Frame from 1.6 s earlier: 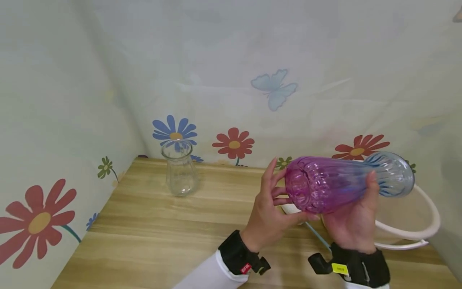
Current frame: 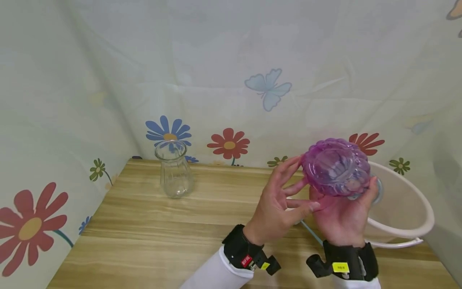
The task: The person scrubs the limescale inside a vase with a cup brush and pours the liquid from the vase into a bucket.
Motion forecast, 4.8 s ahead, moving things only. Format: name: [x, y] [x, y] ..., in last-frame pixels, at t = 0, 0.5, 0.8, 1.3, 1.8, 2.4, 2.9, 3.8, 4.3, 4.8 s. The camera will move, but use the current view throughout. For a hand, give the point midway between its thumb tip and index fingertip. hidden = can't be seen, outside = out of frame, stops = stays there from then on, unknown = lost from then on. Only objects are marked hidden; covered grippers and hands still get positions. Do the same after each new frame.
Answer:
blue and purple ribbed glass vase: [339, 169] [340, 170] [340, 171] [339, 170] [339, 173] [345, 176] [348, 177] [325, 178] [303, 184] [279, 186]
left hand: [307, 181] [310, 185] [313, 189] [310, 183] [303, 175] [294, 174] [290, 175] [266, 192] [258, 200] [250, 212]
right hand: [355, 163] [356, 159] [357, 160] [357, 162] [354, 163] [355, 162] [353, 161] [324, 169] [297, 176] [272, 181]

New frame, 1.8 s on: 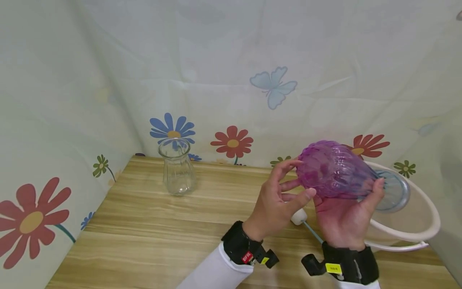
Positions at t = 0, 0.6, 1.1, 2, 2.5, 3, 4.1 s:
blue and purple ribbed glass vase: [345, 174] [351, 177] [355, 178] [330, 179] [307, 184] [283, 186] [233, 183]
left hand: [309, 175] [300, 174] [295, 175] [270, 191] [261, 200] [253, 211] [231, 201]
right hand: [361, 164] [362, 163] [359, 162] [329, 169] [301, 176] [276, 180] [230, 182]

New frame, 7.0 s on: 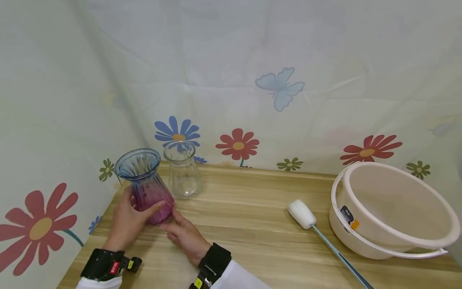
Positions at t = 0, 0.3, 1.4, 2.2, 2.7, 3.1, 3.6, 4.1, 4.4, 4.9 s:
left hand: [156, 189] [154, 187] [153, 201] [186, 175] [185, 165] [188, 159] [190, 158] [190, 157] [190, 158] [194, 156]
right hand: [173, 215] [171, 219] [183, 213] [204, 200] [211, 194] [210, 194] [208, 193] [208, 193] [208, 193] [214, 188]

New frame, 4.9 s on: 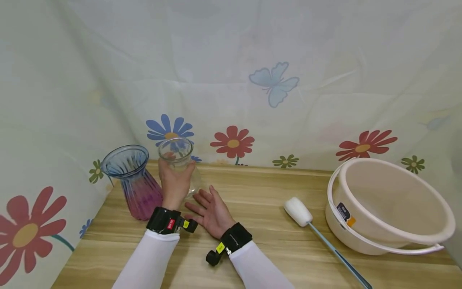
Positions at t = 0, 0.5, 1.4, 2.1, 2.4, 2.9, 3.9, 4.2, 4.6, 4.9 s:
clear glass vase: [180, 168] [198, 169] [229, 183] [247, 206] [252, 214] [252, 219] stops
left hand: [188, 156] [206, 158] [236, 171] [258, 197] [264, 207] [265, 211] [269, 218] stops
right hand: [209, 187] [226, 183] [240, 184] [260, 207] [266, 211] stops

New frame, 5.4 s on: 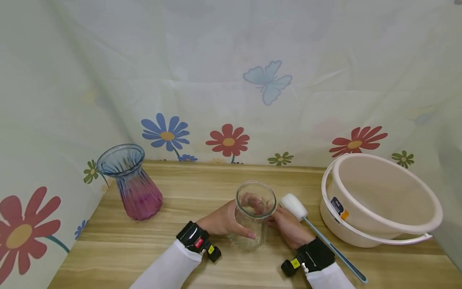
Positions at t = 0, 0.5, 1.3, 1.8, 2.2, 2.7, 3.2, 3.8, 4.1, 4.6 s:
cup brush with white sponge head and blue handle: [318, 233] [318, 233] [318, 233] [318, 233] [318, 233] [315, 229] [318, 225] [313, 211] [311, 206] [304, 198]
right hand: [263, 207] [264, 206] [280, 209] [322, 229] [334, 242] [334, 244] [335, 234] [334, 211] [332, 198] [321, 183]

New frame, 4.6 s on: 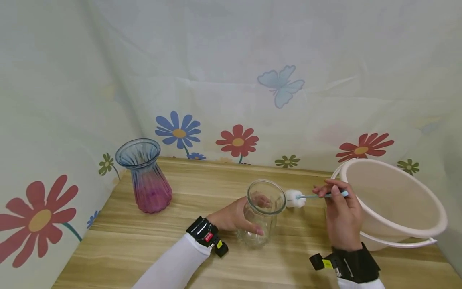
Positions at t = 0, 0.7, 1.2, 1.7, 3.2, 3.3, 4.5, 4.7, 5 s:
cup brush with white sponge head and blue handle: [314, 197] [310, 195] [317, 192] [328, 197] [298, 203] [298, 202] [278, 197] [273, 196] [266, 198]
right hand: [330, 184] [338, 189] [353, 190] [373, 206] [350, 214] [347, 210] [306, 182] [297, 181] [281, 181]

